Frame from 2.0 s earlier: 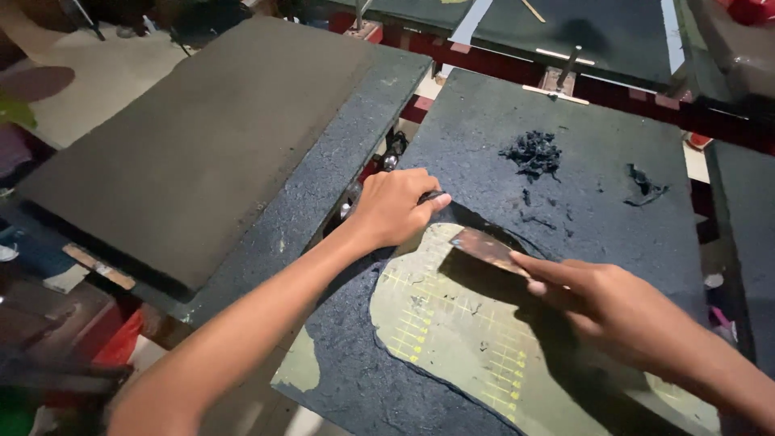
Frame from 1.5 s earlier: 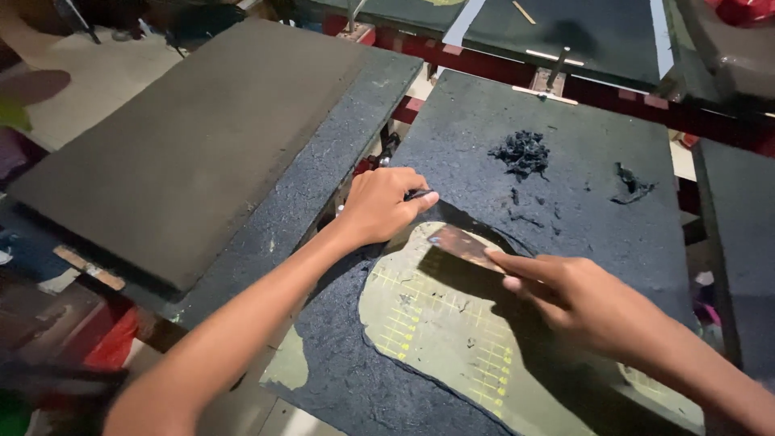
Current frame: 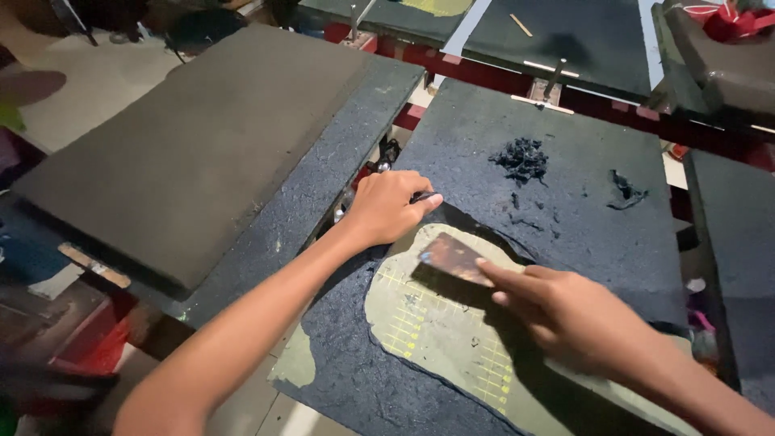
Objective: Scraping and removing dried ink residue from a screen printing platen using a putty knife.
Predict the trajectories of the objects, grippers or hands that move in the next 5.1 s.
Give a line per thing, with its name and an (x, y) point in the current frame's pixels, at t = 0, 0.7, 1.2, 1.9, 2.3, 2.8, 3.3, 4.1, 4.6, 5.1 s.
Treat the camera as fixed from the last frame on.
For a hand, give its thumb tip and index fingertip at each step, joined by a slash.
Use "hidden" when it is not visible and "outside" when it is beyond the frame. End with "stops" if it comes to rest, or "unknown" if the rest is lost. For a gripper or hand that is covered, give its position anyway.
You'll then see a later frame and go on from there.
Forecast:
rusty putty knife: (487, 274) (641, 325) (689, 315) (701, 309) (695, 315) (760, 327) (587, 312) (574, 299) (586, 305) (686, 349)
dark peeling sheet of dried ink: (494, 218) (513, 228) (527, 232) (526, 232) (557, 243) (556, 247) (539, 239) (542, 246) (546, 245) (538, 243)
left hand: (438, 199)/(431, 193) (439, 199)/(432, 197) (434, 221)/(435, 205) (434, 201)/(421, 208) (534, 233)/(546, 213) (609, 253)/(554, 249) (614, 255)/(556, 239) (615, 259)/(558, 235) (615, 259)/(559, 234) (596, 249)/(560, 228)
right hand: (502, 305)/(476, 264) (663, 351)/(633, 318) (715, 322)/(671, 306) (720, 305)/(692, 306) (720, 314)/(679, 306) outside/(744, 346) (594, 343)/(582, 305) (581, 329)/(565, 296) (596, 342)/(581, 304) (715, 380)/(679, 354)

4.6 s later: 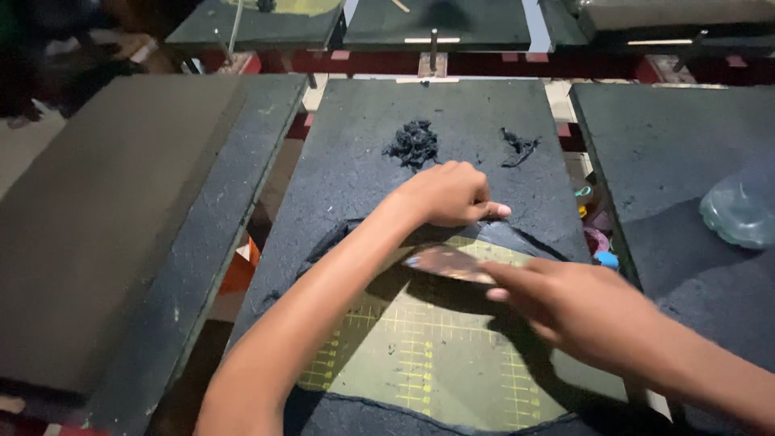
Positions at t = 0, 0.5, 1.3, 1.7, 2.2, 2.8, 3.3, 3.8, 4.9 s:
rusty putty knife: (487, 272) (590, 284) (674, 394) (607, 351) (586, 306) (565, 299) (695, 358) (587, 378) (470, 316)
dark peeling sheet of dried ink: (448, 220) (440, 219) (443, 214) (446, 218) (440, 218) (434, 218) (439, 226) (406, 232) (406, 232)
left hand: (510, 216)/(454, 207) (496, 210)/(452, 201) (590, 284)/(579, 233) (588, 256)/(536, 246) (583, 246)/(543, 243) (604, 250)/(554, 242) (627, 259)/(553, 233) (471, 175)/(476, 133) (402, 273)/(412, 269)
right hand: (502, 306)/(484, 273) (616, 306)/(586, 289) outside/(671, 365) (641, 402)/(597, 332) (605, 350)/(581, 298) (579, 333)/(557, 292) (716, 398)/(682, 345) (612, 425)/(569, 342) (420, 235)/(405, 243)

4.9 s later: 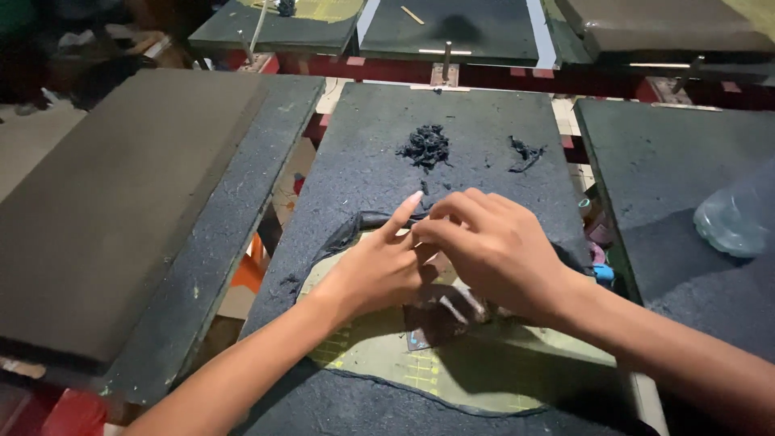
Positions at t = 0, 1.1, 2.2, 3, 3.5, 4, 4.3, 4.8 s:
dark peeling sheet of dried ink: (424, 208) (436, 211) (430, 219) (416, 225) (408, 225) (413, 223) (417, 223) (410, 224)
left hand: (414, 265)/(424, 263) (402, 234)/(394, 220) (404, 246)/(392, 236) stops
right hand: (438, 226)/(425, 233) (527, 156)/(527, 152) (531, 140)/(519, 131) (419, 193)/(411, 185) (416, 128)/(411, 116) (440, 145)/(438, 139) (451, 180)/(448, 173) (459, 178)/(459, 178)

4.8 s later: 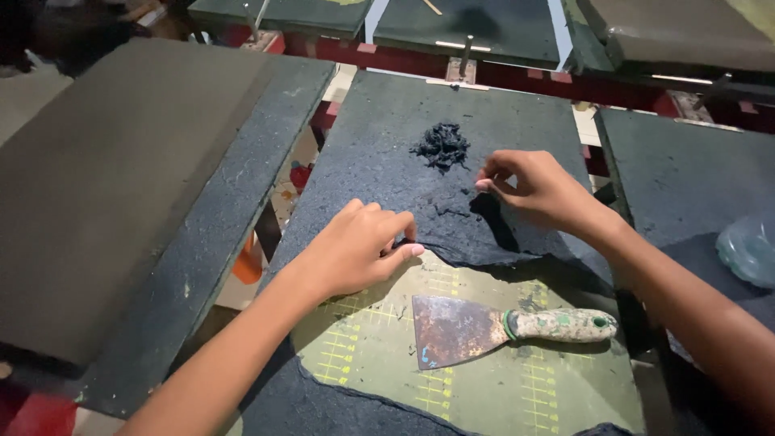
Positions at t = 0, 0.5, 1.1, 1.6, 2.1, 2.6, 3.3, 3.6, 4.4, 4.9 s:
right hand: (482, 185)/(480, 185) (473, 190)/(477, 192) (468, 199)/(469, 193) (482, 212)/(481, 212) (468, 212)/(464, 209) (478, 203)/(469, 204) (502, 208)/(487, 199) (484, 217)/(480, 216) (543, 161)/(541, 157) (509, 176)/(504, 172)

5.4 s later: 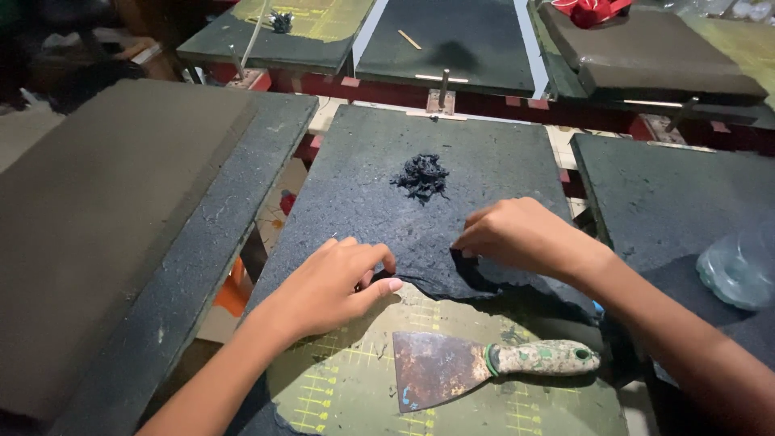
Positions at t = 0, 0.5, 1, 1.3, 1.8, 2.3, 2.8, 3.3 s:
rusty putty knife: (486, 361) (486, 361) (486, 361) (486, 361) (486, 361) (485, 359) (470, 345) (436, 334)
dark peeling sheet of dried ink: (431, 272) (427, 274) (426, 271) (424, 270) (424, 266) (425, 257) stops
left hand: (392, 286)/(389, 276) (392, 288)/(387, 276) (389, 287)/(384, 279) (381, 284)/(381, 274) (369, 258)/(372, 251) (370, 238)/(344, 246) (369, 239)/(350, 248) (364, 231)/(345, 246)
right hand: (471, 249)/(459, 253) (465, 216)/(457, 210) (433, 159)/(429, 162) (430, 172)/(424, 171) (501, 306)/(493, 298) (511, 378)/(513, 345) (496, 370)/(480, 325) (466, 372)/(446, 327)

